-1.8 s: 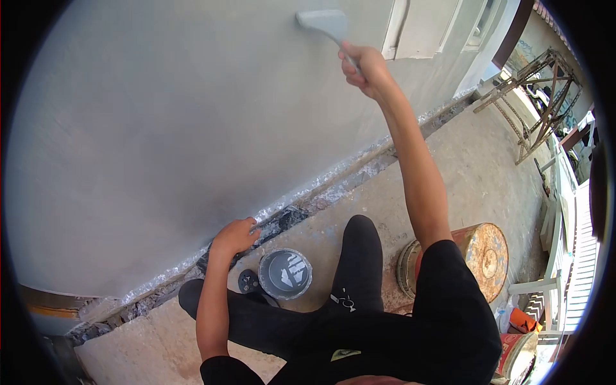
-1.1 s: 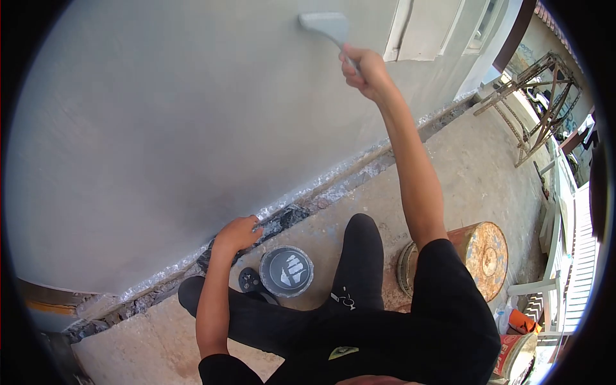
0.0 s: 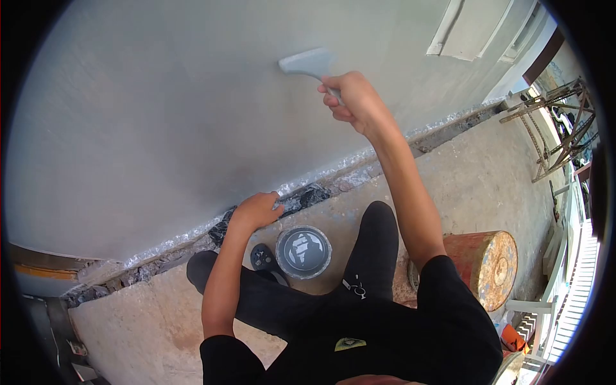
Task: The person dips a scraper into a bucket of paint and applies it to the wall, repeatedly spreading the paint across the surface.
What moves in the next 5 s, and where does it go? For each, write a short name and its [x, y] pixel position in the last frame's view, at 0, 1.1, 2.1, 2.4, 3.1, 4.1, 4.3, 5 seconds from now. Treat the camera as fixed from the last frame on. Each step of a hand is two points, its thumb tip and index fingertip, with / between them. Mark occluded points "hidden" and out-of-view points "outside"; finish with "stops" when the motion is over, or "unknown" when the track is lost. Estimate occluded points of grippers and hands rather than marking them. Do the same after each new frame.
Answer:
wide gray paint brush: [311, 65] [300, 254] [304, 251] [328, 199] [400, 67] [420, 63] outside [456, 15]
left hand: [281, 209]/[274, 203] [261, 209]/[256, 212] [272, 211]/[265, 211] [275, 213]/[268, 209] [285, 216]/[279, 208] [278, 221]/[273, 214] [279, 222]/[274, 215] [283, 226]/[277, 219]
right hand: [326, 77]/[323, 89] [306, 251]/[313, 246] [320, 254]/[328, 261] [346, 207]/[349, 219] [414, 80]/[415, 94] [430, 68]/[431, 75] [471, 15]/[471, 28] [472, 28]/[474, 40]

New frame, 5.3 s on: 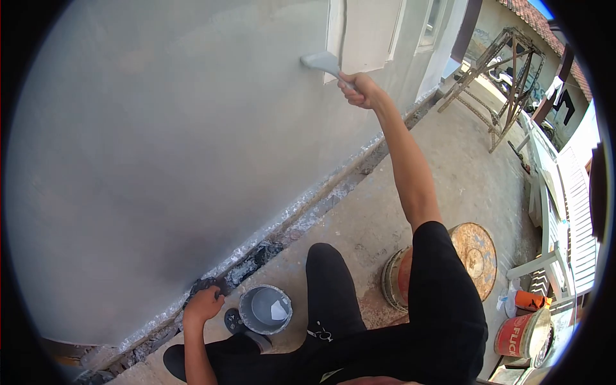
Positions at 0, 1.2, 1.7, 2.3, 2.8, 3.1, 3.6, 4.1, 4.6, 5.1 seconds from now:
wide gray paint brush: [323, 63] [278, 98] [270, 143] [226, 134] [224, 143] [227, 201] [252, 131] [280, 172] [294, 183] [300, 115]
left hand: [223, 298]/[218, 292] [221, 294]/[216, 287] [225, 286]/[220, 280] [223, 289]/[219, 282] [221, 285]/[216, 280] [224, 286]/[220, 281] [229, 292]/[225, 286] [237, 300]/[233, 295] stops
right hand: [340, 73]/[343, 85] [297, 97]/[295, 105] [285, 153]/[287, 165] [242, 148]/[244, 169] [241, 160]/[241, 177] [238, 215]/[243, 229] [268, 146]/[269, 164] [289, 178]/[293, 189] [298, 188]/[302, 195] [313, 130]/[313, 143]

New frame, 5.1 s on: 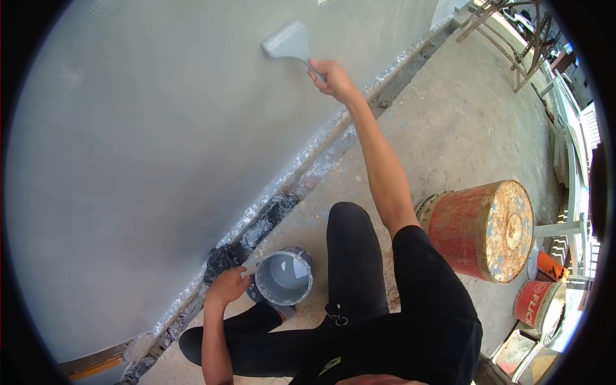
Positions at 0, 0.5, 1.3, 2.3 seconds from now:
wide gray paint brush: [291, 44] [311, 31] [323, 14] [302, 192]
left hand: [249, 279]/[245, 272] [248, 280]/[245, 272] [250, 283]/[246, 277] [224, 256]/[221, 257]
right hand: [311, 61]/[314, 77] [333, 49]/[338, 65] [343, 31]/[350, 49] [318, 211]/[325, 224]

